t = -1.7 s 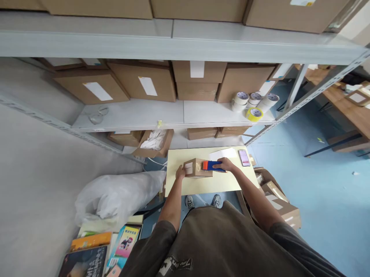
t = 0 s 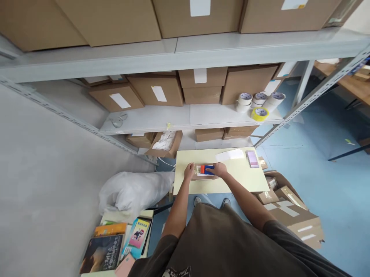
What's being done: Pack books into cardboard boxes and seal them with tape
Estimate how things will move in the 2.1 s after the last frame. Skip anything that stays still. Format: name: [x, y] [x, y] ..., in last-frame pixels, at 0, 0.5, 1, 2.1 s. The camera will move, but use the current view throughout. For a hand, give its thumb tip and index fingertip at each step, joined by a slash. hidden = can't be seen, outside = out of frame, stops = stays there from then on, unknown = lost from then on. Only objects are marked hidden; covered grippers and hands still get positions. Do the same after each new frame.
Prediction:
small cardboard box: [203, 172] [213, 174] [232, 173] [209, 173]
left hand: [192, 164]/[192, 163] [204, 169]/[200, 166] [221, 168]/[216, 165] [203, 165]/[202, 164]

